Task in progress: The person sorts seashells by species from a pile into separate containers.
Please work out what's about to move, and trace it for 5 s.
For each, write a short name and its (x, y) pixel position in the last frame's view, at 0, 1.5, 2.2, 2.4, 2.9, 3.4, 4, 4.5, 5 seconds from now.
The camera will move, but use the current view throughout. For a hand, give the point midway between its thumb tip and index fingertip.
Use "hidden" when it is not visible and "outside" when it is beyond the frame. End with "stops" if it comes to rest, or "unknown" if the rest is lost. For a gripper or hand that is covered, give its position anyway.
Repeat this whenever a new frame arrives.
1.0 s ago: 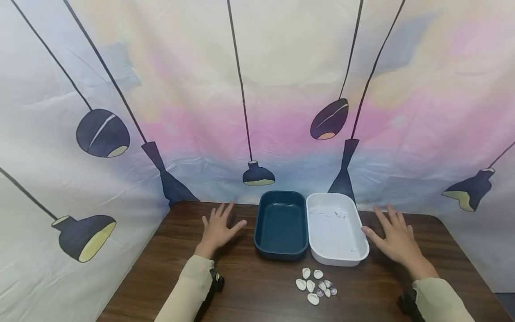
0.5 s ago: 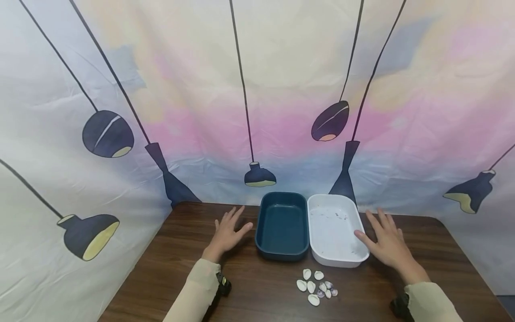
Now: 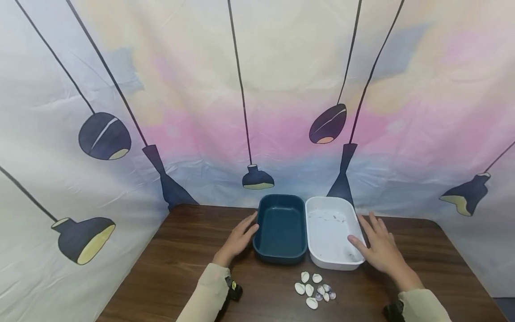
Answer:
right hand: (348, 226) (322, 243) (307, 254) (303, 259) (291, 277) (288, 291) stops

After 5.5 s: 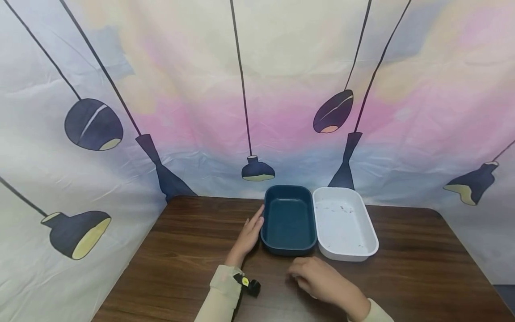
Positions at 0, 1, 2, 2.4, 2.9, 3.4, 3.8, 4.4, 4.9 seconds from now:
white oval seashell: hidden hidden hidden hidden hidden (283, 225) (281, 218) stops
right hand: (285, 280) (281, 255) (280, 242) (279, 241) (277, 240) (277, 240) (274, 231) (272, 228) (277, 230)

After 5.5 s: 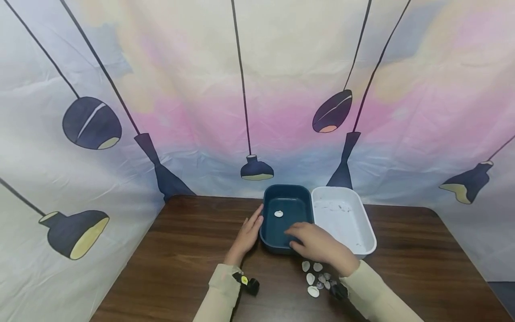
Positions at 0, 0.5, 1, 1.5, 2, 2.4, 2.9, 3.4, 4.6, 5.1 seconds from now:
white teardrop seashell: (306, 266) (306, 266) (306, 266) (306, 266) (306, 265) (306, 264) (306, 263) (306, 264) (302, 253) (300, 243)
right hand: (281, 239) (285, 248) (293, 264) (297, 270) (298, 268) (297, 269) (300, 268) (300, 268) (295, 254) (293, 245)

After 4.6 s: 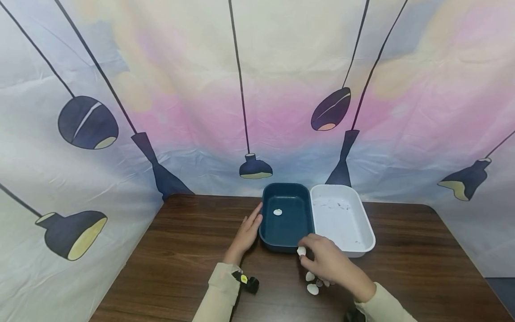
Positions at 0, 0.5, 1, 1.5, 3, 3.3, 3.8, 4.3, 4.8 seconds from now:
white teardrop seashell: (302, 251) (300, 242) (296, 234) (292, 227) (287, 217) (287, 213) stops
right hand: (294, 252) (292, 243) (288, 235) (284, 228) (281, 219) (280, 214) (281, 209) (288, 213) (297, 223)

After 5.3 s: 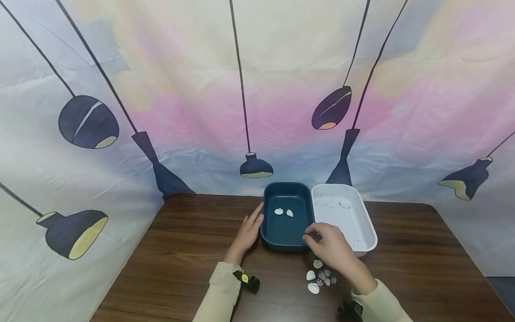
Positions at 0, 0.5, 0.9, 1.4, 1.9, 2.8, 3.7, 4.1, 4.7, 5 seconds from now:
small rounded white seashell: (318, 264) (318, 264) (318, 264) (318, 264) (318, 262) (312, 260) (299, 249) (295, 237) (284, 221) (281, 219)
right hand: (298, 238) (304, 253) (306, 261) (310, 267) (312, 270) (307, 267) (292, 251) (287, 240) (276, 224) (274, 220)

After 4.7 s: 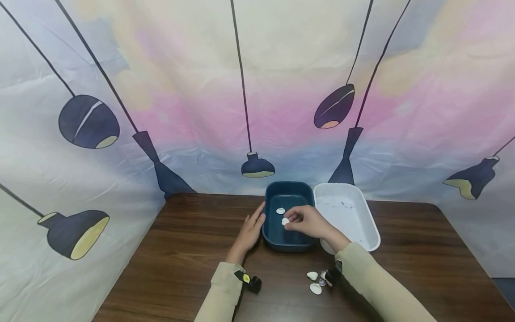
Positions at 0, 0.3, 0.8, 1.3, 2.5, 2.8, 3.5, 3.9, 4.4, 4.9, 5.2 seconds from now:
right hand: (278, 224) (276, 220) (272, 219) (271, 220) (284, 222) (289, 229) (299, 262) (302, 274) (306, 278) (306, 281) (304, 277)

